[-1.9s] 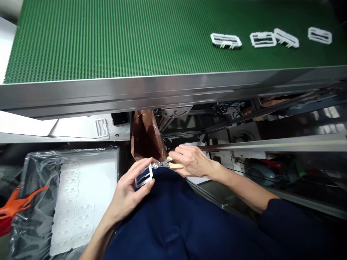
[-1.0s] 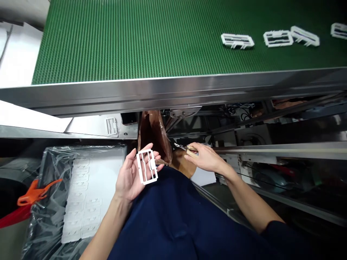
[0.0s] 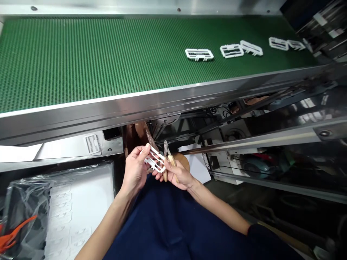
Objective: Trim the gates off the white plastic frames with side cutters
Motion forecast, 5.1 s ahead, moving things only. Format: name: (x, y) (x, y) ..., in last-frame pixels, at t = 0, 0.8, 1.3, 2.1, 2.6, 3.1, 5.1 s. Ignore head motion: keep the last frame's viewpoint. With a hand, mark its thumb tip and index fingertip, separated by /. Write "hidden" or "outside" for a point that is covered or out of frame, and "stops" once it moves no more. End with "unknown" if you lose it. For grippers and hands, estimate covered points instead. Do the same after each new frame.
side cutters with cream handles: (168, 156) hidden hidden (247, 146) (236, 148) (239, 152) outside
white plastic frame: (155, 160) hidden hidden (187, 132) (170, 159) (182, 169) hidden
white plastic frame: (200, 54) (200, 54) (204, 78) (215, 131) (198, 145) (208, 154) hidden

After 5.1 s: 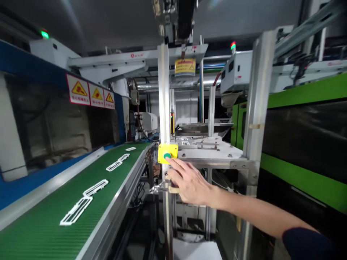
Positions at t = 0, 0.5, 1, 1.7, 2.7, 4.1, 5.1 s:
side cutters with cream handles: (165, 188) (164, 180) outside outside outside outside outside
right hand: (175, 186)/(169, 177) (177, 177)/(168, 167) outside outside outside outside outside

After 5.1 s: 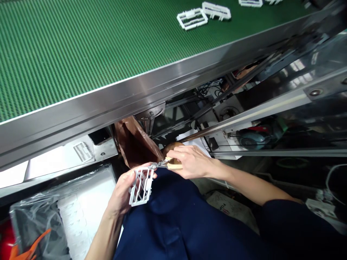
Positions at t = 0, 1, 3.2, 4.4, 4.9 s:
side cutters with cream handles: (166, 163) (162, 154) (203, 141) outside outside
white plastic frame: (138, 188) (137, 174) (171, 148) hidden (134, 171)
white plastic frame: (142, 186) (146, 169) (188, 142) hidden (136, 171)
white plastic frame: (192, 19) (192, 19) (192, 19) (192, 19) (182, 25)
left hand: (137, 171)/(149, 164) (135, 152)/(142, 152) (179, 130)/(181, 134) unknown
right hand: (171, 166)/(171, 162) (154, 172)/(160, 166) (195, 141)/(179, 150) (204, 7)/(202, 12) (174, 13)/(170, 1)

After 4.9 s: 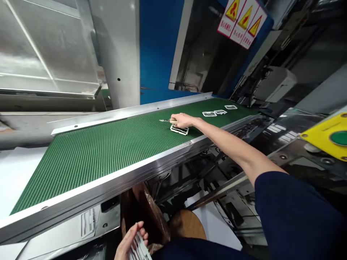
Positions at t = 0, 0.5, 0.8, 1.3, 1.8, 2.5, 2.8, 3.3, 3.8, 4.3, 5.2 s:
side cutters with cream handles: (170, 121) (145, 192) (151, 204) (152, 211) (155, 213) (154, 230) (153, 237) (152, 240) (174, 255) outside (182, 257)
white plastic frame: (139, 249) (126, 252) outside (137, 259) outside outside outside outside outside outside outside
white plastic frame: (141, 249) (128, 249) outside (138, 259) (139, 259) outside outside outside outside outside outside
white plastic frame: (179, 129) (159, 229) (164, 237) (166, 247) (165, 251) outside outside outside outside outside outside
left hand: (141, 223)/(141, 222) (134, 216)/(137, 208) (147, 231)/(148, 234) (151, 239)/(147, 246) (152, 240)/(147, 248) (147, 254)/outside outside outside outside outside (166, 259)/outside
right hand: (175, 127)/(173, 123) (151, 214)/(152, 202) (156, 228)/(156, 215) (158, 238)/(158, 224) (162, 240)/(160, 227) (155, 257)/(155, 245) outside/(155, 253) outside/(154, 256) (181, 257)/(174, 248) (192, 258)/(187, 252) (199, 245)/(196, 249)

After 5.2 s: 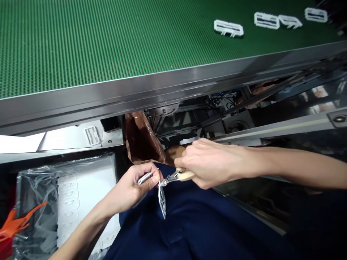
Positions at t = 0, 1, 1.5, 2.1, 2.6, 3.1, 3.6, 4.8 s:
side cutters with cream handles: (177, 176) (170, 161) (173, 147) (168, 153) (162, 146) (148, 161) (133, 158) (118, 162)
white plastic frame: (144, 179) (145, 182) (144, 178) (138, 170) (134, 165) (134, 162) (114, 173) outside
white plastic frame: (145, 179) (147, 180) (146, 176) (140, 169) (135, 164) (135, 161) (115, 172) outside
white plastic frame: (162, 200) (150, 179) (148, 174) (157, 154) (136, 163) (136, 158) (116, 171) outside
left hand: (162, 175)/(158, 184) (147, 160)/(159, 160) (142, 153)/(154, 152) (147, 150)/(141, 145) (127, 148)/(138, 141) (128, 146)/(137, 140) (110, 152)/(115, 149) outside
right hand: (196, 172)/(192, 173) (179, 164)/(175, 157) (172, 155)/(175, 156) (163, 160)/(164, 157) (156, 155)/(159, 153) (142, 167)/(146, 156) (126, 166)/(131, 165) (115, 164)/(115, 156)

